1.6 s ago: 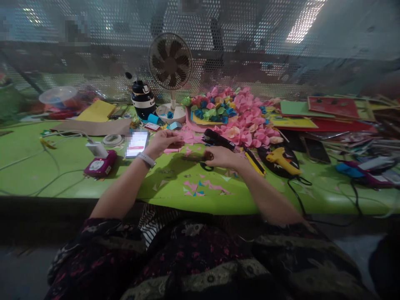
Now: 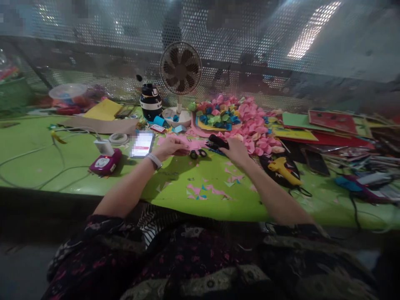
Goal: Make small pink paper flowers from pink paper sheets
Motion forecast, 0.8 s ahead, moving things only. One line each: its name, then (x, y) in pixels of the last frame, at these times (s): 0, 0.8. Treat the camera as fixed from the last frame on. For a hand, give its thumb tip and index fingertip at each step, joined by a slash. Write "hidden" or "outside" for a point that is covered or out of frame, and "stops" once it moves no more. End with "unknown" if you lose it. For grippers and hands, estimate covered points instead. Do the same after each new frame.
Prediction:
black stapler: (217, 143) (214, 162)
right hand: (220, 147)/(222, 142) (218, 167)/(215, 161)

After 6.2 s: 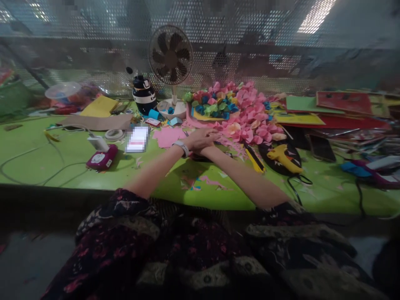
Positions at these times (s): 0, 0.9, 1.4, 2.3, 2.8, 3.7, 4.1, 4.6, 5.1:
left hand: (217, 138)/(219, 136) (193, 156)/(195, 150) (184, 137)/(183, 134) (184, 135)/(184, 126) (185, 135)/(185, 127) (185, 136)/(185, 127) (189, 140)/(189, 131) (193, 148)/(192, 131) (190, 147)/(190, 131)

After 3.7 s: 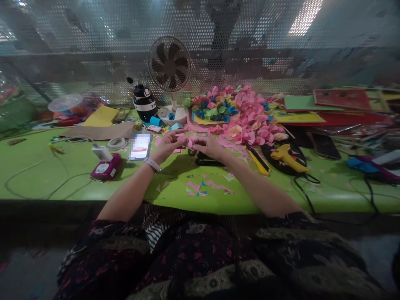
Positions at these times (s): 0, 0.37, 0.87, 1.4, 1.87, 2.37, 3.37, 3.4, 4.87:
left hand: (188, 141)/(187, 132) (192, 144)/(192, 135) (197, 153)/(195, 136) (194, 152)/(192, 135) (191, 143)/(187, 132) (188, 141)/(189, 138) stops

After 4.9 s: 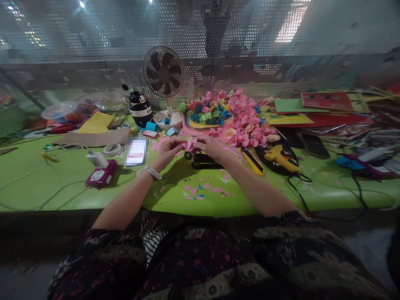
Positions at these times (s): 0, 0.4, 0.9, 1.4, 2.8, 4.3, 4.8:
right hand: (192, 146)/(190, 146) (192, 145)/(191, 147) (192, 146)/(190, 146) (194, 147)/(188, 137) (190, 142)/(187, 143) (192, 142)/(193, 142) (191, 141)/(192, 142)

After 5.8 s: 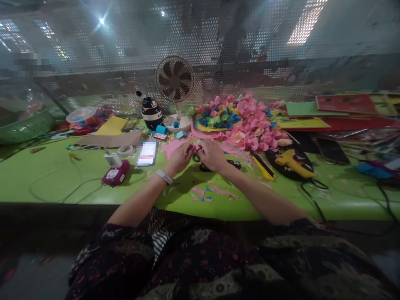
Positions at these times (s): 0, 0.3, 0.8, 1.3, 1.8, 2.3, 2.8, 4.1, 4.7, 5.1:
pink paper flower cutout: (194, 148) (195, 147) (196, 147) (195, 142) (196, 142) (195, 142) (195, 147) (195, 140) stops
left hand: (192, 148)/(192, 153) (194, 151)/(194, 154) (193, 152)/(194, 154) (188, 141)/(188, 139) (190, 143)/(190, 141) (189, 142)/(190, 140) (194, 151)/(195, 143) (192, 144)/(190, 144) stops

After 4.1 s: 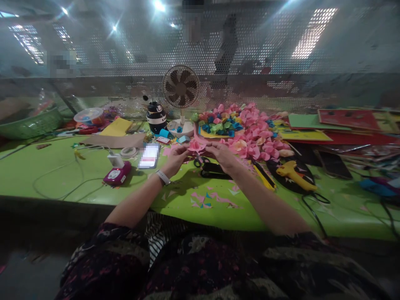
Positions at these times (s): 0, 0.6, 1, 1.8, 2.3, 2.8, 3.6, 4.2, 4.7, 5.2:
pink paper flower cutout: (197, 146) (197, 145) (197, 146) (197, 146) (197, 153) (202, 156) (202, 144) (200, 147) (199, 148) (205, 143)
left hand: (194, 150)/(192, 149) (194, 150)/(190, 150) (194, 150)/(190, 150) (195, 151)/(191, 153) (192, 154)/(197, 152) (193, 159)/(201, 151) (203, 157)/(203, 154) (196, 156)/(196, 156) (195, 157)/(195, 157) (193, 148)/(196, 144)

